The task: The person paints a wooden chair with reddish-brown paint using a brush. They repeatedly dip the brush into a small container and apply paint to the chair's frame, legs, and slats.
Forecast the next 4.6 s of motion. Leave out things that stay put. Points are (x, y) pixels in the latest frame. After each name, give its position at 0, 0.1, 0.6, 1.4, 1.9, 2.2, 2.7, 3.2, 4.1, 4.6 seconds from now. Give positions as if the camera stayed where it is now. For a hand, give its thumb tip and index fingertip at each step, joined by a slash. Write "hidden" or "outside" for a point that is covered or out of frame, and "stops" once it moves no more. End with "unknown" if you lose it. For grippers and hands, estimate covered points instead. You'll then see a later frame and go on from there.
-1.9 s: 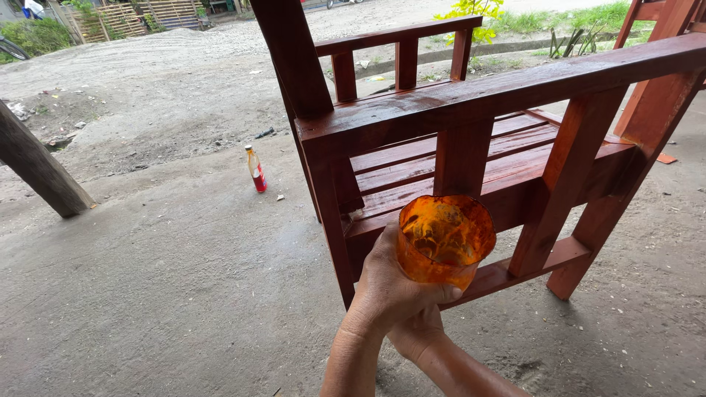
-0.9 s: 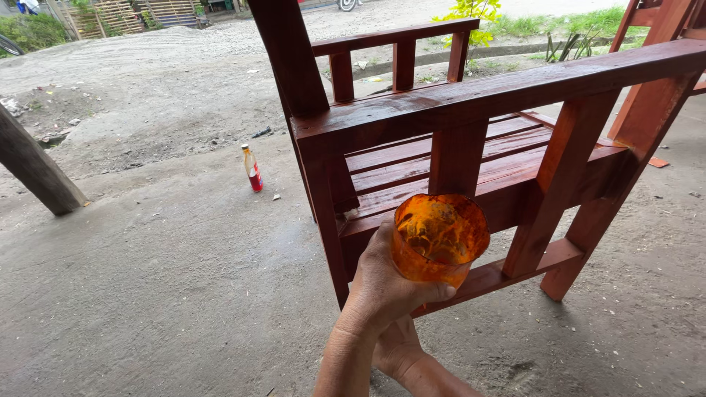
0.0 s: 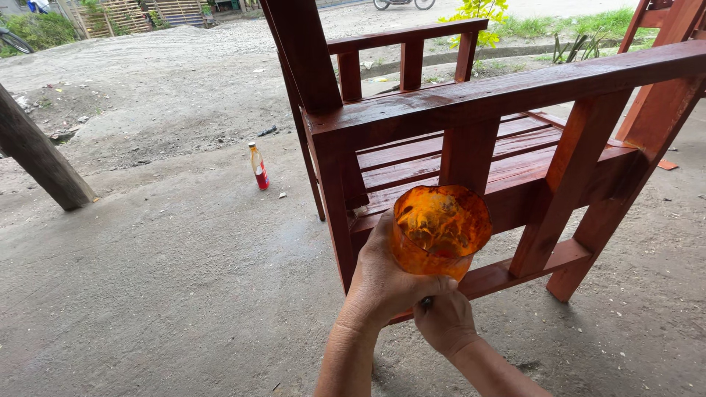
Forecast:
orange cut plastic bottle container: (440, 232) (435, 234) (434, 235) (449, 234) (456, 244) (466, 248) (473, 242) (474, 240) (487, 265) (467, 293)
paintbrush with yellow and black handle: (426, 301) (438, 296) (444, 296) (405, 330) (473, 304) (526, 275) (518, 270) (521, 274) (494, 262) (480, 256)
left hand: (455, 283)/(416, 212) (451, 284)/(410, 212) (448, 287)/(409, 215) (468, 287)/(424, 215) (477, 292)/(438, 218) (483, 302)/(445, 223) (490, 295)/(451, 218) (494, 296)/(453, 216) (501, 316)/(466, 231) (500, 336)/(449, 272)
right hand: (415, 297)/(420, 296) (419, 292)/(428, 292) (421, 289)/(425, 284) (408, 331)/(399, 323) (459, 306)/(468, 302) (503, 276)/(503, 272) (495, 268)/(494, 267) (489, 269)/(494, 269) (498, 237)/(482, 235) (464, 257)/(457, 252)

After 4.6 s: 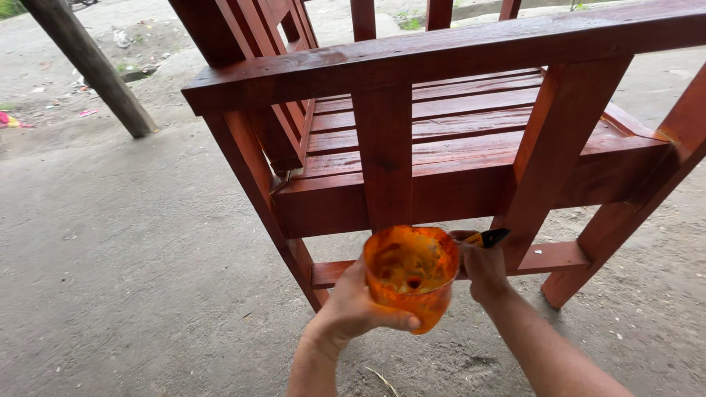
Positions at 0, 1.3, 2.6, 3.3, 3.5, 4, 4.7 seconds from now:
orange cut plastic bottle container: (410, 276) (332, 312) (343, 305) (359, 296) (361, 282) (364, 279) (368, 279)
paintbrush with yellow and black handle: (469, 241) (437, 232) (420, 236) (439, 235) (438, 234) (439, 231) (444, 243)
left hand: (420, 326)/(407, 252) (348, 356)/(334, 297) (358, 347)/(342, 290) (374, 341)/(359, 276) (382, 330)/(359, 259) (383, 326)/(353, 261) (385, 324)/(365, 269)
right hand: (450, 239)/(446, 233) (433, 191)/(431, 201) (391, 220)/(391, 229) (433, 212)/(433, 208) (442, 211)/(446, 206) (441, 192)/(455, 196) (423, 227)/(432, 227)

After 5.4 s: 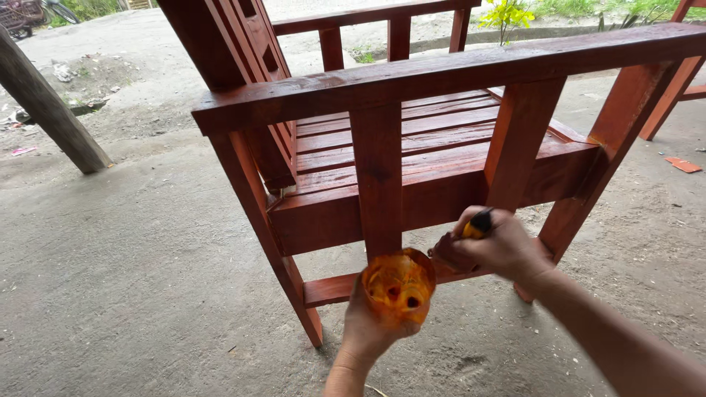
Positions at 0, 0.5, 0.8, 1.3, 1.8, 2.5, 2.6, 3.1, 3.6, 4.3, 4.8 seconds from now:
orange cut plastic bottle container: (398, 289) (424, 299) (421, 298) (473, 298) (460, 309) (442, 280) (439, 280) (423, 285) (413, 285) (405, 296) (398, 302)
paintbrush with yellow and black handle: (466, 237) (422, 277) (418, 288) (499, 299) (572, 245) (531, 236) (524, 242) (539, 250) (531, 263) (489, 234) (503, 227)
left hand: (424, 324)/(382, 265) (441, 327)/(395, 261) (455, 323)/(414, 262) (506, 336)/(474, 277) (479, 346)/(433, 291) (474, 311)/(424, 261) (473, 311)/(423, 264) (455, 315)/(408, 273) (448, 316)/(400, 273) (441, 324)/(391, 284) (432, 331)/(383, 290)
right hand: (453, 242)/(455, 238) (421, 296)/(411, 284) (416, 312)/(406, 296) (500, 307)/(494, 303) (580, 236)/(574, 231) (523, 235)/(526, 237) (519, 239)/(519, 242) (533, 246)/(536, 247) (535, 250)/(532, 250) (457, 222)/(449, 218) (482, 203)/(473, 201)

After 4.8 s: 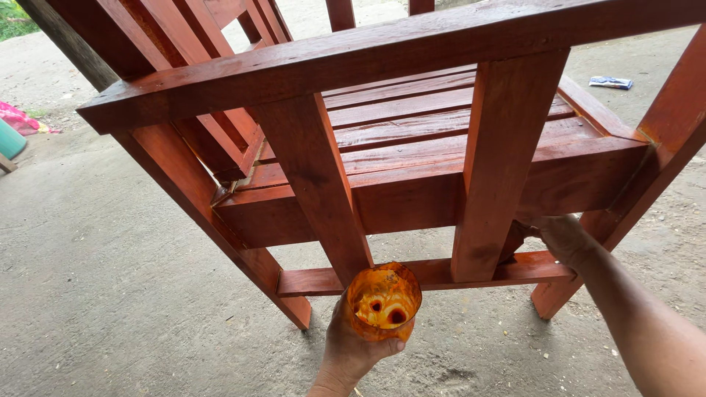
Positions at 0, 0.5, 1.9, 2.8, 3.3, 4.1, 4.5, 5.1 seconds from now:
orange cut plastic bottle container: (383, 302) (388, 303) (412, 294) (421, 290) (427, 289) (419, 287) (400, 292) (397, 277)
paintbrush with yellow and black handle: (523, 232) (505, 236) (555, 269) (545, 261) (537, 266) (504, 259) (547, 237) (514, 267)
left hand: (411, 341)/(372, 286) (418, 343)/(377, 288) (438, 340)/(400, 275) (449, 335)/(411, 271) (456, 336)/(417, 272) (447, 333)/(409, 269) (427, 340)/(392, 275) (429, 317)/(389, 260)
right hand: (500, 201)/(490, 196) (470, 209)/(467, 202) (548, 258)/(555, 259) (543, 262)/(542, 266) (529, 271)/(523, 265) (512, 264)/(498, 248) (549, 249)/(542, 238) (504, 273)/(510, 283)

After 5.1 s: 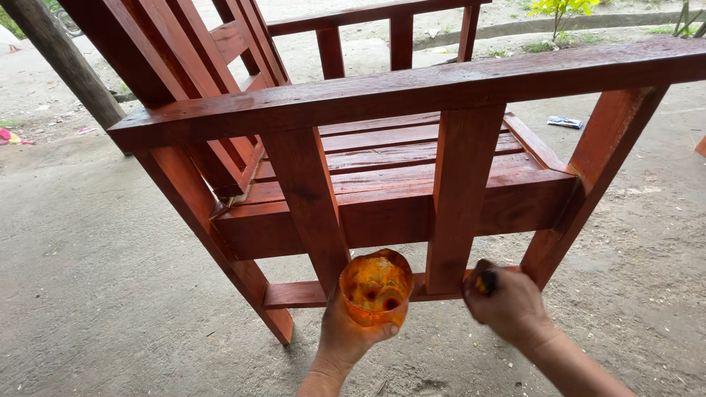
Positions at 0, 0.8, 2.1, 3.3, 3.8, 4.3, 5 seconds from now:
orange cut plastic bottle container: (376, 289) (309, 295) (350, 266) (299, 276) (298, 284) (300, 280) (307, 282)
paintbrush with yellow and black handle: (481, 281) (401, 262) (460, 169) (392, 269) (396, 259) (400, 250) (398, 253)
left hand: (405, 326)/(369, 274) (341, 325)/(300, 278) (380, 306)/(352, 250) (321, 309)/(307, 271) (320, 318)/(306, 277) (322, 313)/(307, 276) (330, 317)/(315, 275)
right hand: (472, 287)/(478, 297) (396, 269)/(398, 263) (451, 176)/(462, 171) (391, 264)/(387, 255) (400, 217)/(420, 208) (405, 256)/(406, 263) (405, 259)/(401, 256)

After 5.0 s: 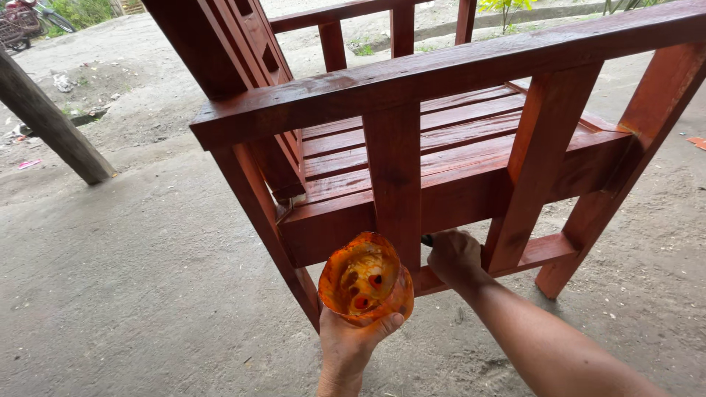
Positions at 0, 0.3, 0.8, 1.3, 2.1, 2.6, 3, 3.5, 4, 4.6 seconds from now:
orange cut plastic bottle container: (365, 280) (361, 279) (382, 275) (420, 265) (460, 268) (457, 245) (451, 215) (444, 235) (476, 271) (495, 263)
paintbrush with yellow and black handle: (431, 240) (451, 248) (458, 270) (522, 271) (508, 282) (639, 124) (554, 220) (522, 267) (654, 180) (531, 281)
left hand: (403, 311)/(369, 273) (400, 313)/(363, 272) (420, 306)/(385, 262) (459, 300)/(422, 254) (499, 309)/(450, 250) (498, 281)/(447, 230) (491, 243)/(428, 204) (486, 260)/(420, 222) (509, 294)/(447, 242) (522, 283)/(464, 233)
right hand: (441, 245)/(434, 243) (451, 249)/(447, 252) (451, 275)/(456, 271) (518, 277)/(511, 278) (509, 288)/(505, 288) (614, 145)/(614, 130) (543, 240)/(538, 239) (517, 274)/(516, 281) (646, 207)/(640, 191) (526, 295)/(518, 300)

